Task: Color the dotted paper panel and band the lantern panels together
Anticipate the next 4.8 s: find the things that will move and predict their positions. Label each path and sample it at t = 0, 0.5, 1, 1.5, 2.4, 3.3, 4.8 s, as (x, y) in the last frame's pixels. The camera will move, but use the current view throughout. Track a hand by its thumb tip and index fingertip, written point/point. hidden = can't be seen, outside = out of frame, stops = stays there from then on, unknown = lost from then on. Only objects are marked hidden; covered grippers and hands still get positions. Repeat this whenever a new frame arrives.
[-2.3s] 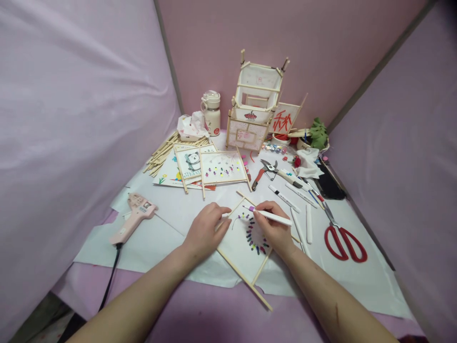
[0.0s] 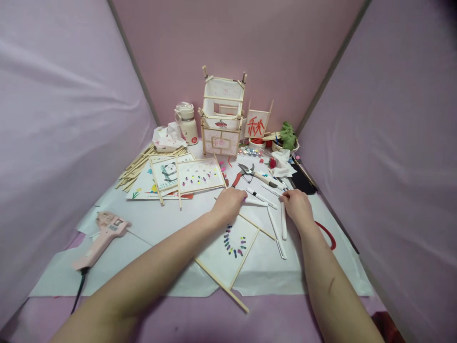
white marker with purple band: (251, 203) (231, 208) stops
white marker with pink tip: (273, 191) (252, 196) (237, 224) (248, 214) (232, 216) stops
left hand: (243, 200)/(245, 200) (227, 208)/(229, 194) (224, 235)/(216, 242) (200, 239)/(198, 242) (198, 243)/(207, 242) (198, 242)/(207, 241) (198, 242)/(210, 238)
right hand: (284, 197)/(283, 198) (251, 209)/(251, 209) (228, 218)/(229, 227) (249, 205)/(247, 212) (227, 216)/(230, 219) (225, 218)/(229, 223) (225, 217)/(229, 223)

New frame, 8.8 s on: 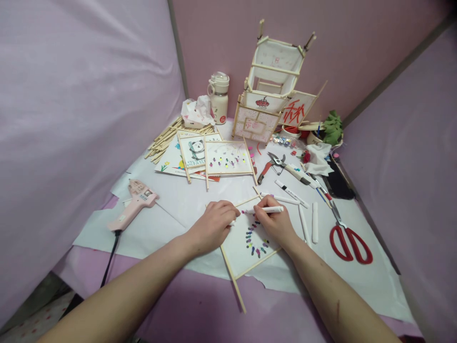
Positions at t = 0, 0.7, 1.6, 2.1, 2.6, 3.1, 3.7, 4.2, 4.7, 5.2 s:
white marker with pink tip: (266, 210) (271, 209) (281, 234) (269, 235) (268, 246) (279, 192) stops
white marker with green band: (306, 175) (306, 175) (306, 175) (306, 175) (306, 175) (306, 175) (304, 173) (287, 204) (314, 170) (260, 206)
left hand: (225, 225)/(240, 223) (225, 225)/(236, 226) (238, 220)/(237, 221) (247, 237)/(241, 235) (253, 254)/(242, 259) (268, 195)/(262, 198) (262, 186)/(264, 178) (266, 209)/(256, 209) (231, 196)/(222, 217) (239, 200)/(239, 207)
right hand: (257, 207)/(260, 213) (263, 204)/(265, 212) (279, 229)/(273, 232) (263, 232)/(261, 236) (260, 247)/(260, 250) (348, 199)/(337, 196) (312, 172)/(317, 179) (297, 216)/(295, 213) (314, 168)/(311, 175) (252, 205)/(255, 209)

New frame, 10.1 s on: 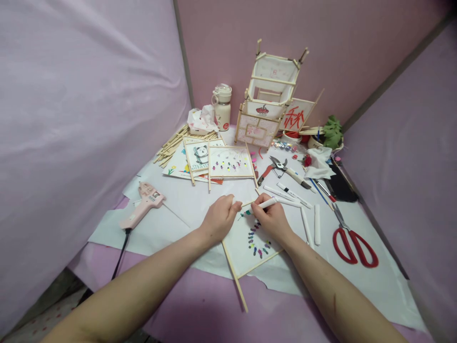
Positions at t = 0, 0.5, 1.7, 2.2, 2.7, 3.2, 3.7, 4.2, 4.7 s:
white marker with green band: (262, 206) (263, 206) (260, 207) (261, 208) (262, 206) (271, 205) (275, 211) (264, 208) (302, 176)
left hand: (240, 202)/(239, 210) (240, 202)/(239, 211) (240, 202)/(239, 210) (240, 202)/(239, 211) (241, 202)/(239, 211) (240, 202)/(240, 210) (246, 209)/(243, 213) (245, 213)/(239, 218) (245, 208)/(244, 194)
right hand: (252, 204)/(256, 210) (252, 205)/(256, 210) (252, 205)/(256, 211) (253, 206)/(256, 212) (253, 206)/(256, 211) (261, 203)/(264, 209) (263, 208)/(264, 211) (251, 208)/(252, 211) (300, 178)/(292, 174)

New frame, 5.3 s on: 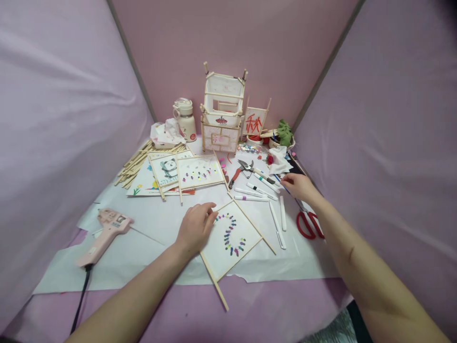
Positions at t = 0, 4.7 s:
cream lidded drink bottle: (185, 120) outside
right hand: (283, 181)/(283, 184) outside

